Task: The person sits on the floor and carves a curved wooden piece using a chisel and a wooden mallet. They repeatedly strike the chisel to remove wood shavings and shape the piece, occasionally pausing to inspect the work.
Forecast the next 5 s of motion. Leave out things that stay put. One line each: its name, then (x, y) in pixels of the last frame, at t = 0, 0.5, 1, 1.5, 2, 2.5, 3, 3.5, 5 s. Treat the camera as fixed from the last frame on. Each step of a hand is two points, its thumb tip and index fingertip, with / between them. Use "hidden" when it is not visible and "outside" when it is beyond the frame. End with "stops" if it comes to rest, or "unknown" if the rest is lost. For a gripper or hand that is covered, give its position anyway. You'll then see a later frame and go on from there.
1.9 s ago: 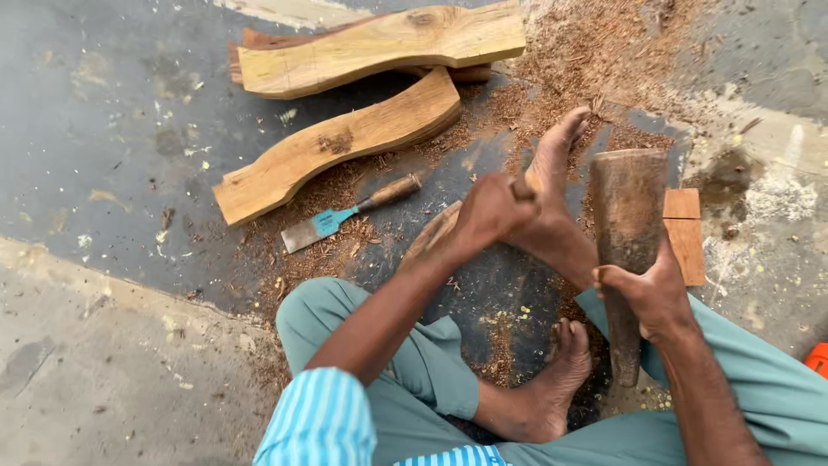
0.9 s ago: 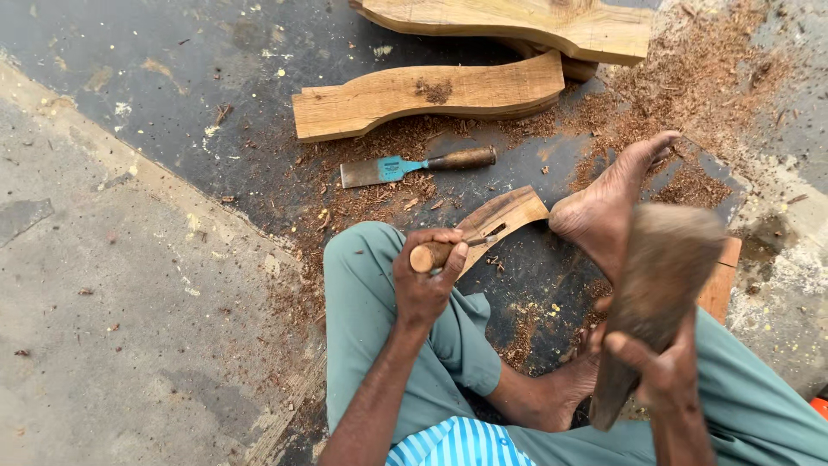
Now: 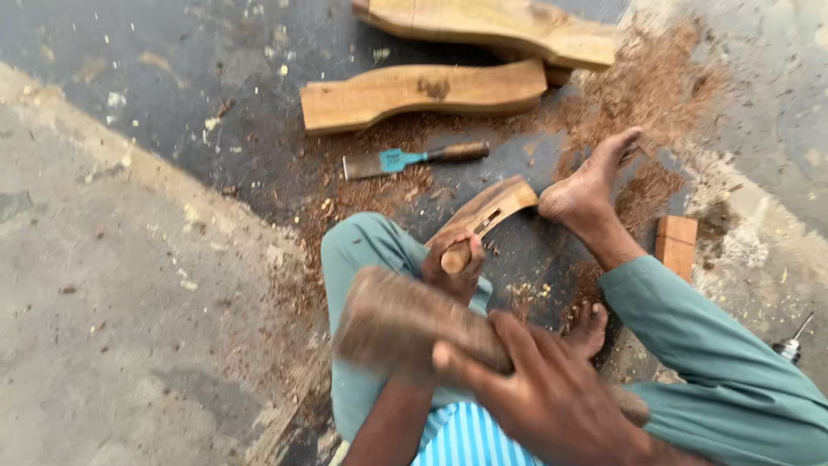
wooden mallet: (446, 339) (486, 275) (474, 338) (656, 337) (578, 345) (588, 347) (563, 275) outside (525, 336)
narrow chisel with dark blade and wooden handle: (466, 249) (471, 237) (474, 245) (528, 221) (559, 139) (508, 177) (522, 204) (548, 188) (515, 125)
left hand: (486, 249)/(470, 243) (500, 254)/(485, 245) (496, 263)/(481, 251) (542, 229)/(528, 230) (511, 186)/(503, 192) (481, 193)/(475, 199) (490, 228)/(483, 222) (532, 193)/(518, 192) (514, 169)/(490, 151)
right hand: (495, 377)/(442, 342) (515, 343)/(482, 281) (508, 360)/(472, 312) (628, 365)/(682, 332) (565, 372)/(604, 332) (574, 369)/(615, 331) (587, 158)/(632, 135) (748, 277)/outside (518, 336)/(541, 316)

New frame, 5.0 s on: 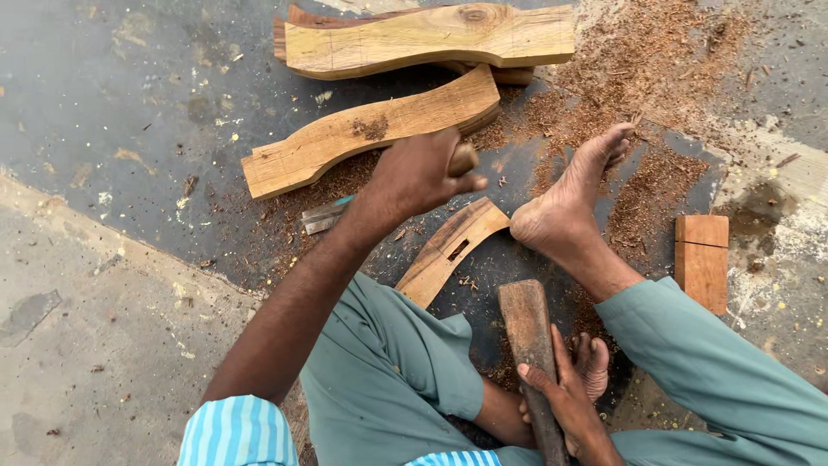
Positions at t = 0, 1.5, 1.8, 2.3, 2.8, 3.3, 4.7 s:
wooden mallet: (533, 362) (556, 410) (555, 411) (565, 373) (530, 292) (498, 282) (578, 381)
narrow chisel with dark blade and wooden handle: (420, 177) (375, 250) stops
wide chisel with teal blade: (344, 206) (440, 212) (435, 204) (448, 222) hidden hidden (450, 219)
left hand: (479, 191)/(454, 172) (469, 199)/(457, 195) (468, 198)/(448, 180) (483, 213)/(466, 213) (484, 264)/(493, 221) (480, 243)/(473, 201) (503, 228)/(480, 226)
right hand: (520, 366)/(555, 334) (538, 439)/(597, 355) (534, 446)/(588, 360) (540, 447)/(620, 363) (507, 395)/(579, 320) (491, 367)/(547, 286) (556, 408)/(635, 361)

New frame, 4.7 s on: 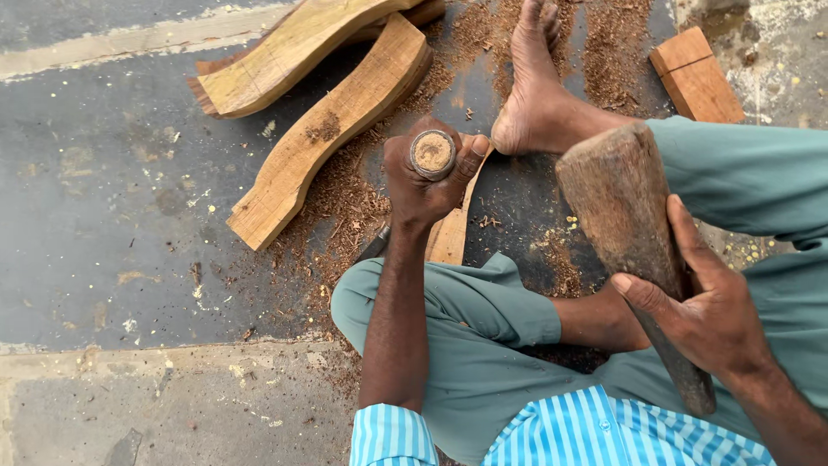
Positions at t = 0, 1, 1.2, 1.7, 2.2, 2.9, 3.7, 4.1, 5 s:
wooden mallet: (634, 252) (501, 179) (490, 184) (616, 280) (616, 276) (645, 247) (542, 138) (519, 131) (509, 155)
wide chisel with teal blade: (433, 166) hidden hidden (453, 134) (461, 161) (447, 157) hidden hidden hidden
left hand: (485, 143)/(463, 156) (484, 181)/(472, 149) (489, 174)/(476, 141) (485, 144)/(449, 114) (509, 156)/(487, 159) (492, 146)/(475, 156) (510, 168)/(495, 129) (506, 165)/(493, 138) (510, 167)/(488, 135)
right hand: (627, 288)/(678, 205) (528, 272)/(522, 157) (528, 276)/(555, 132) (603, 276)/(636, 224) (609, 280)/(633, 220) (637, 283)/(660, 191) (591, 236)/(591, 98) (592, 203)/(584, 83) (554, 245)/(541, 142)

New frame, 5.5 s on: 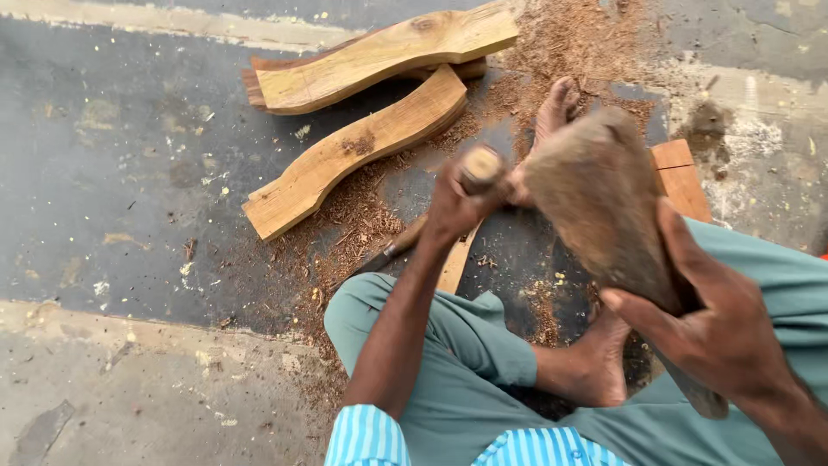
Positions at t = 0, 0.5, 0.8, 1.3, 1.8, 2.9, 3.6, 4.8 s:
wooden mallet: (618, 239) (673, 260) (659, 258) (677, 253) (665, 242) (620, 157) (657, 187) (634, 210)
wide chisel with teal blade: (474, 179) (461, 199) (465, 201) (469, 194) (492, 188) (491, 226) (478, 210) (486, 213)
left hand: (507, 181)/(498, 170) (539, 212)/(531, 202) (537, 216)/(527, 204) (539, 208)/(533, 196) (559, 205)/(557, 189) (539, 239)/(537, 212) (527, 219)/(520, 206) (518, 224)/(512, 211)
right hand: (616, 307)/(666, 206) (647, 300)/(700, 224) (644, 313)/(672, 232) (656, 307)/(708, 219) (640, 292)/(679, 203) (589, 292)/(581, 184) (650, 285)/(676, 197) (649, 301)/(689, 190)

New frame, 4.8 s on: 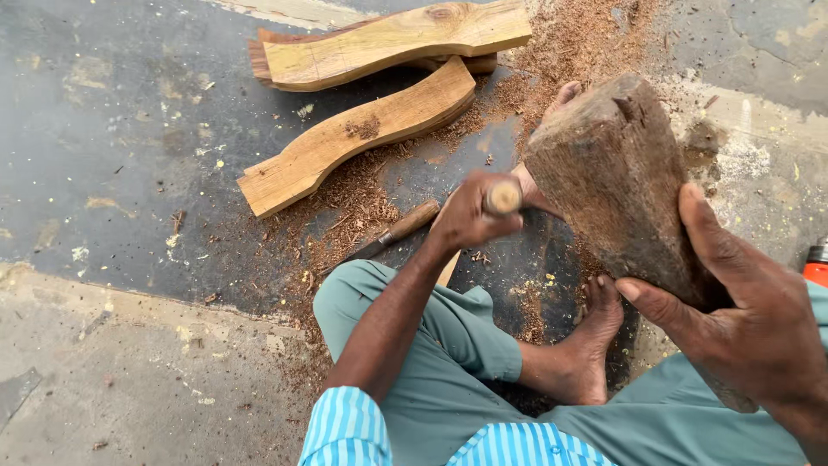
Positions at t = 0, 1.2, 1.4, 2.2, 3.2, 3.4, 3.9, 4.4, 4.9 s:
wooden mallet: (634, 214) (557, 246) (540, 254) (516, 249) (550, 321) (552, 329) (594, 310) (550, 225) (558, 217)
narrow chisel with dark blade and wooden handle: (387, 238) (387, 238) (387, 238) (383, 245) (532, 228) (539, 233) (529, 224) (546, 253) (560, 276)
wide chisel with teal blade: (492, 203) (383, 190) (355, 208) stops
left hand: (516, 222)/(511, 209) (464, 166)/(441, 149) (406, 178)/(408, 159) (426, 216)/(411, 197) (493, 191)/(472, 191) (490, 196)/(477, 191) (503, 189)/(488, 196) (514, 211)/(509, 207) (510, 221)/(502, 215)
right hand: (640, 303)/(689, 197) (575, 79)/(504, 108) (584, 80)/(510, 133) (555, 83)/(535, 126) (532, 321)/(542, 305) (539, 328)/(548, 312) (590, 339)/(587, 286) (572, 262)/(588, 182) (552, 234)/(586, 187)

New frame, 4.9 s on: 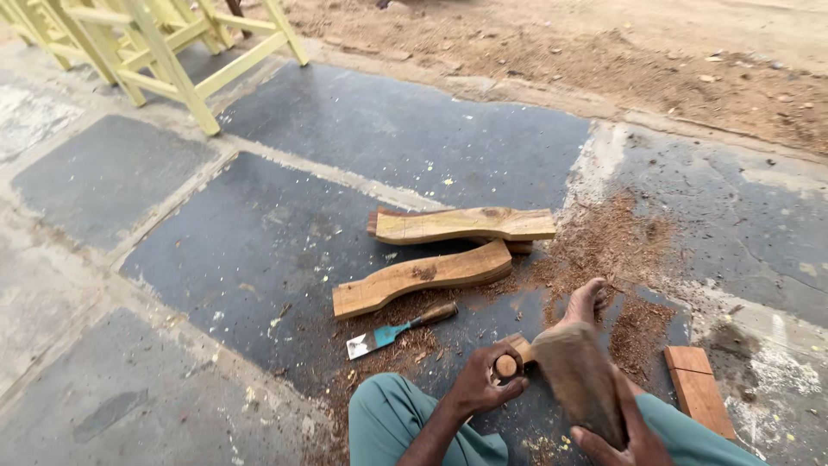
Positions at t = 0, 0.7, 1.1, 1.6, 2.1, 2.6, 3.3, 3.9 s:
wooden mallet: (582, 386) outside outside outside outside outside (582, 302) outside
narrow chisel with dark blade and wooden handle: (506, 366) (490, 318) (480, 335) (479, 330) (477, 345) (473, 340) (516, 342) (557, 317)
left hand: (530, 373)/(524, 367) (504, 334)/(505, 338) (521, 343)/(512, 352) (517, 334)/(500, 320) (512, 354)/(505, 355) (496, 349)/(492, 349) (539, 359)/(530, 348) (585, 328)/(575, 328)
right hand: (575, 401)/(609, 363) outside/(640, 451) outside/(647, 450) outside/(651, 430) outside/(645, 446) outside/(652, 447) (569, 369)/(598, 284) outside/(697, 426)

